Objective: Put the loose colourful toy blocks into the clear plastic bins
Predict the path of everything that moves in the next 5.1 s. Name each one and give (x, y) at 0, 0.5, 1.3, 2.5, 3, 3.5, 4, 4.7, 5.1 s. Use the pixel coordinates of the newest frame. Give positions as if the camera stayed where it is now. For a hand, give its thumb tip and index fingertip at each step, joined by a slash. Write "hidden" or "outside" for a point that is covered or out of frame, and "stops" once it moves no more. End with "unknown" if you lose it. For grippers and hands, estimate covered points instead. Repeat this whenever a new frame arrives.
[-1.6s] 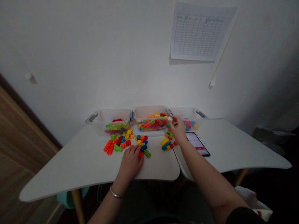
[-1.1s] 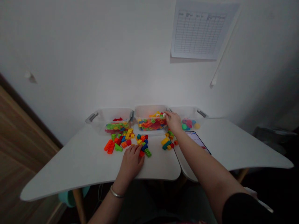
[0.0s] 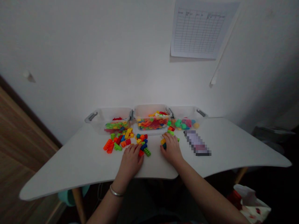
long teal block: (164, 146) (163, 145) (155, 142) (154, 141) (157, 112) (154, 114) (152, 115) stops
small red block: (169, 145) (169, 145) (169, 145) (169, 145) (169, 145) (169, 145) (169, 145) (164, 144) (162, 145)
small yellow block: (166, 146) (166, 146) (166, 146) (166, 146) (166, 146) (166, 146) (166, 146) (161, 144) (158, 146)
long yellow block: (163, 141) (161, 141) (152, 137) stops
right hand: (162, 145)/(162, 136) (163, 147)/(161, 140) (162, 145)/(158, 143) (158, 142)/(156, 139) (162, 114)/(158, 111) (158, 122)/(154, 115) (164, 141)/(161, 134) (164, 145)/(161, 144) (162, 146)/(161, 146)

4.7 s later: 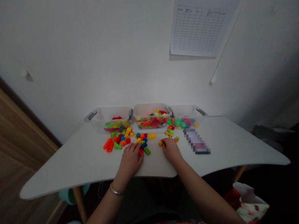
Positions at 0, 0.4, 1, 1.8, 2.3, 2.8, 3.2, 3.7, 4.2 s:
small red block: (164, 142) (162, 144) (169, 118) (158, 115) hidden hidden hidden hidden hidden
small yellow block: (161, 143) (158, 144) (158, 144) (158, 144) (158, 144) (158, 144) (158, 144) (158, 144) (160, 129)
right hand: (164, 144)/(160, 142) (162, 145)/(161, 145) (169, 120)/(167, 118) (158, 116)/(157, 115) (165, 119)/(162, 116) (157, 146)/(156, 140) (157, 145)/(158, 142) (160, 145)/(156, 142) (159, 130)/(159, 127)

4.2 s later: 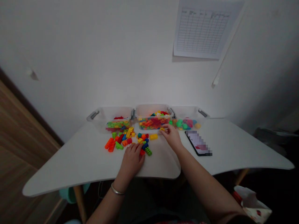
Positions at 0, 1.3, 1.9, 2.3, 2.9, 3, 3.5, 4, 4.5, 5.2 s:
long yellow block: (154, 136) (154, 136) (153, 138) (156, 141) (157, 140) (158, 137) (159, 112) (147, 121) stops
right hand: (161, 131)/(161, 128) (159, 129)/(156, 122) (157, 143)/(154, 138) (156, 141)/(156, 138) (156, 142)/(155, 137) (158, 138)/(155, 135) (160, 112)/(156, 109) (149, 116)/(148, 117) (162, 125)/(159, 121) (164, 139)/(164, 131)

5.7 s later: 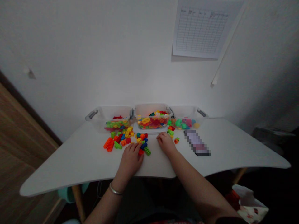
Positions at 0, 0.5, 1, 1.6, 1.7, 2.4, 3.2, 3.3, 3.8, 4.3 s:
small yellow block: (158, 138) (155, 139) (150, 144) (159, 113) (159, 114) hidden hidden hidden hidden hidden
small yellow block: (175, 142) (175, 142) (175, 142) (175, 142) (175, 142) (175, 142) (172, 138) (172, 137) (161, 137) (152, 133)
small orange block: (177, 141) (177, 141) (177, 141) hidden hidden hidden (175, 138) (174, 138) (164, 138) (160, 144)
small lime green block: (178, 139) (178, 139) (178, 139) hidden hidden hidden hidden hidden (166, 139) hidden
right hand: (159, 139)/(156, 139) (154, 142)/(155, 136) (151, 146)/(147, 144) (159, 113)/(158, 111) (158, 113)/(157, 112) (173, 125)/(170, 121) (171, 138)/(172, 137) (171, 138)/(172, 137) (161, 139)/(161, 137) (153, 134)/(151, 130)

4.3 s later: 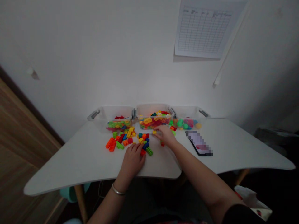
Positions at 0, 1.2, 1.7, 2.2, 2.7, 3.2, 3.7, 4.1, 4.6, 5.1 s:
small orange block: (163, 144) (163, 144) (163, 144) (165, 142) (169, 137) (168, 113) (155, 115) hidden hidden hidden
right hand: (155, 134)/(153, 130) (159, 123)/(154, 115) (163, 141)/(161, 137) (164, 144)/(162, 140) (166, 140)/(166, 136) (165, 114)/(165, 111) (156, 115)/(154, 114) (158, 121)/(158, 111) (162, 144)/(159, 138) (161, 145)/(158, 138)

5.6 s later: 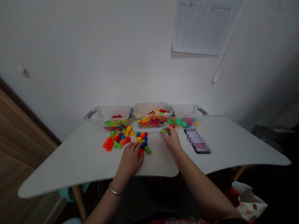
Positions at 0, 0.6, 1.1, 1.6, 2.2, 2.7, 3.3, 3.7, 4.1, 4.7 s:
small lime green block: (164, 131) (155, 112) (155, 112) hidden hidden hidden hidden hidden hidden hidden
lime green block: (170, 131) (170, 131) (170, 131) (170, 131) (171, 133) (173, 133) (162, 111) (158, 113) hidden hidden
right hand: (163, 133)/(163, 129) (156, 112)/(156, 111) (158, 119)/(157, 111) (171, 131)/(171, 125) (173, 136)/(172, 130) (171, 134)/(173, 130) (160, 111)/(161, 109) (156, 115)/(156, 110) (156, 122)/(154, 111) (170, 129)/(170, 124)

